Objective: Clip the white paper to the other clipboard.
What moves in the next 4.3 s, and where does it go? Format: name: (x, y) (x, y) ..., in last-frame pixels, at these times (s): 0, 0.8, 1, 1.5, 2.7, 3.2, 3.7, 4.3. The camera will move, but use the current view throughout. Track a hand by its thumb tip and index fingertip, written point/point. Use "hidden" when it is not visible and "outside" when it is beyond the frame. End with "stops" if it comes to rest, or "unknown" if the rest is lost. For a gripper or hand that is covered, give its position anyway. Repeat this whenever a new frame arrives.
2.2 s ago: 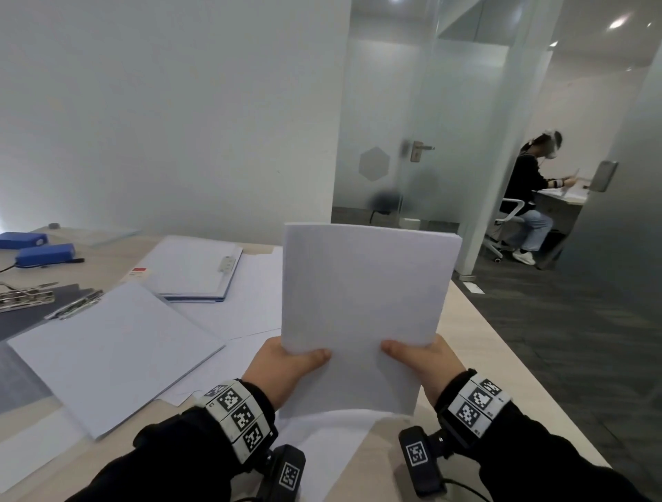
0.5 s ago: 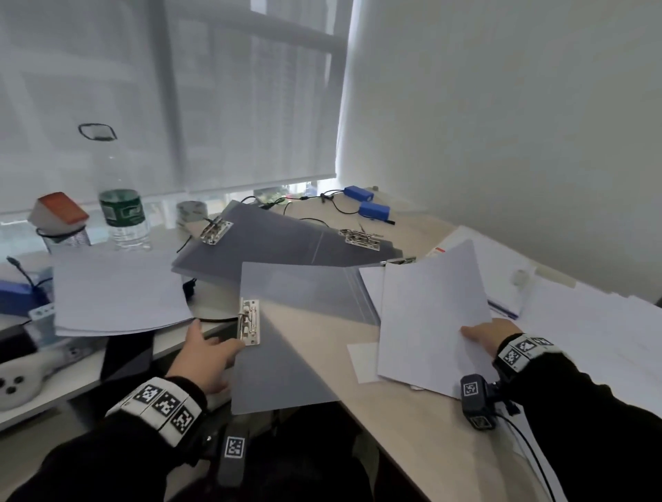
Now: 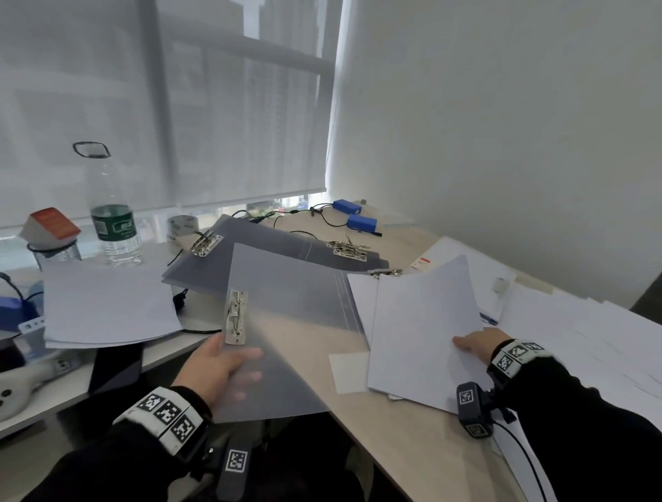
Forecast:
stack of white paper: (424, 333) (550, 350) (649, 355) outside outside (611, 478) (603, 472) (611, 485)
translucent white clipboard folder: (336, 323) (514, 312) outside outside outside outside stops
left hand: (251, 355)/(247, 338) (364, 270)/(380, 243) (417, 260)/(443, 234) (567, 269)/(606, 248) (523, 422)/(507, 400) (544, 391)/(538, 392) (533, 383)/(528, 386) (534, 382)/(527, 384)
right hand: (461, 318)/(470, 325) (584, 373)/(593, 377) outside outside outside outside outside outside

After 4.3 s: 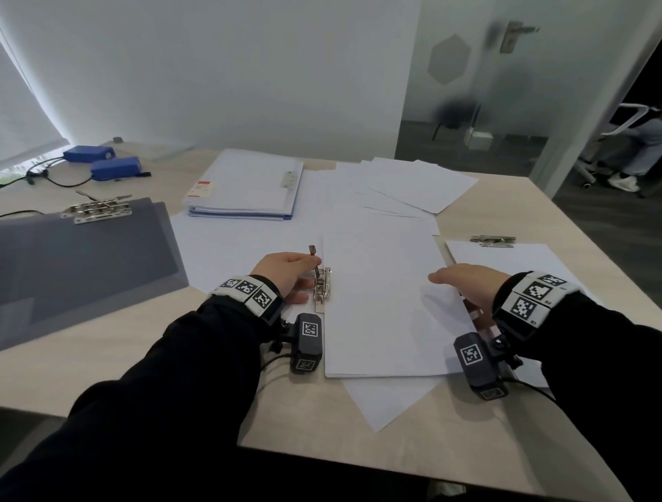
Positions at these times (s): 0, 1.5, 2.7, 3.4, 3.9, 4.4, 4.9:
left hand: (318, 256)/(317, 260) (346, 374)/(331, 343) (300, 257)/(303, 260) (322, 288)/(318, 275) (324, 305)/(313, 269) (325, 309)/(312, 272) (325, 298)/(308, 305)
right hand: (430, 277)/(437, 283) (458, 329)/(460, 318) (459, 282)/(449, 285) (386, 290)/(372, 293) (386, 285)/(387, 286) (385, 285)/(386, 287) (393, 303)/(376, 289)

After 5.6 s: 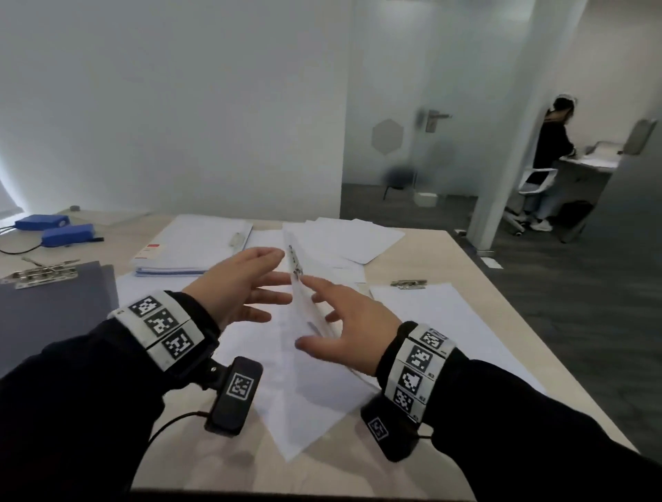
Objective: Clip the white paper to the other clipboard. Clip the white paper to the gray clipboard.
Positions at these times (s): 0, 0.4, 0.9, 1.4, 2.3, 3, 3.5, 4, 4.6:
translucent white clipboard folder: (357, 316) (424, 294) (446, 339) (445, 332) (250, 267) (195, 237) stops
left hand: (282, 250)/(287, 253) (393, 302)/(387, 291) (417, 331)/(395, 316) (435, 359)/(422, 329) (209, 301)/(208, 271) (156, 280)/(167, 279) (165, 284)/(176, 278) (162, 278)/(172, 277) (286, 247)/(292, 241)
right hand: (295, 341)/(298, 272) (476, 289)/(489, 237) (525, 368)/(538, 356) (516, 363)/(528, 372) (308, 291)/(299, 279) (231, 251)/(230, 248) (223, 241)/(234, 257) (340, 267)/(336, 273) (381, 280)/(375, 279)

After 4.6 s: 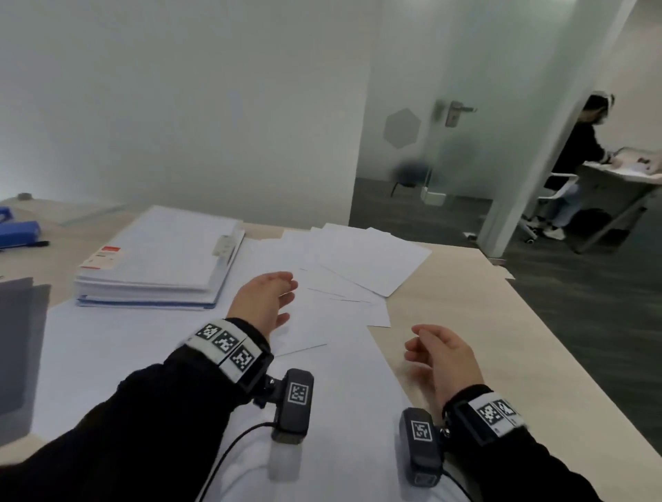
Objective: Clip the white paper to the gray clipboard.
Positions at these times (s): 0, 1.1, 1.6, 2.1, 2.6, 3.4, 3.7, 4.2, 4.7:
bunch of white paper sheets: (370, 260) (407, 285) (484, 339) (442, 363) (432, 374) (405, 425) (413, 457) (406, 471) (406, 485)
left hand: (287, 283)/(297, 276) (425, 391)/(407, 338) outside/(439, 398) outside/(381, 436) outside/(346, 392) outside/(263, 430) outside/(260, 432) (315, 492)/(283, 429) (330, 481)/(302, 444)
right hand: (420, 336)/(411, 333) (481, 343)/(476, 335) (483, 377)/(484, 353) (482, 431)/(465, 417) (488, 443)/(473, 399) outside/(457, 458) outside outside outside

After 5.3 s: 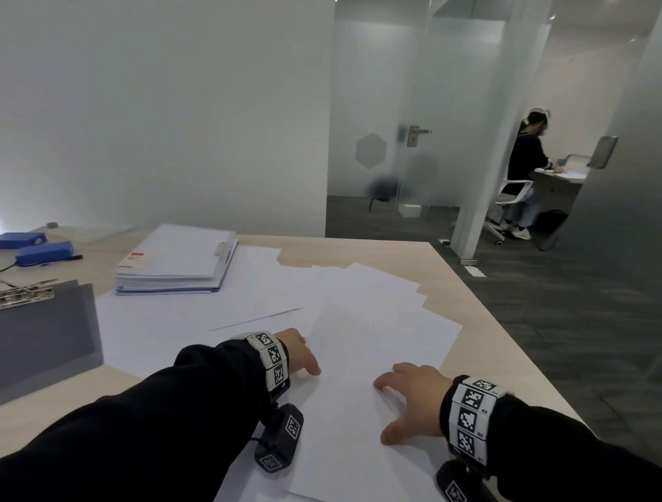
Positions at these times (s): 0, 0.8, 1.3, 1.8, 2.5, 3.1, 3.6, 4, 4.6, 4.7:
bunch of white paper sheets: (364, 391) (364, 373) (332, 322) (338, 270) (335, 288) (299, 298) (185, 299) (113, 293) (104, 286) (109, 283)
gray clipboard folder: (46, 336) (46, 336) (46, 336) (46, 336) (46, 336) (46, 336) (46, 336) outside outside outside
left hand: (313, 370)/(298, 351) (313, 374)/(312, 361) (300, 310)/(295, 301) (302, 276)/(293, 261) (301, 313)/(297, 300) (264, 324)/(266, 326) (57, 359)/(80, 363) outside outside outside
right hand: (381, 440)/(376, 382) (381, 369)/(386, 338) (385, 339)/(389, 330) (378, 298)/(378, 274) (371, 314)/(368, 295) (341, 327)/(333, 315) (227, 333)/(218, 320) (147, 337)/(140, 325) (139, 329)/(135, 317) (144, 325)/(139, 312)

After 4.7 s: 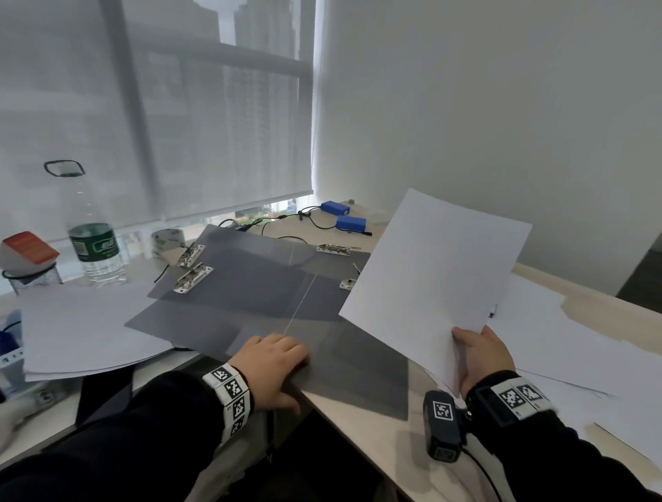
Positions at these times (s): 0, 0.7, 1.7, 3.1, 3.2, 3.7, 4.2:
bunch of white paper sheets: (437, 279) (647, 288) outside outside outside outside outside
gray clipboard folder: (290, 319) (332, 330) outside (552, 483) stops
left hand: (301, 409)/(305, 360) (387, 369)/(400, 330) outside (576, 446)/(580, 452) (575, 445)/(579, 453) (609, 371)/(602, 375) outside
right hand: (452, 331)/(453, 317) (637, 364)/(644, 354) outside outside outside outside outside

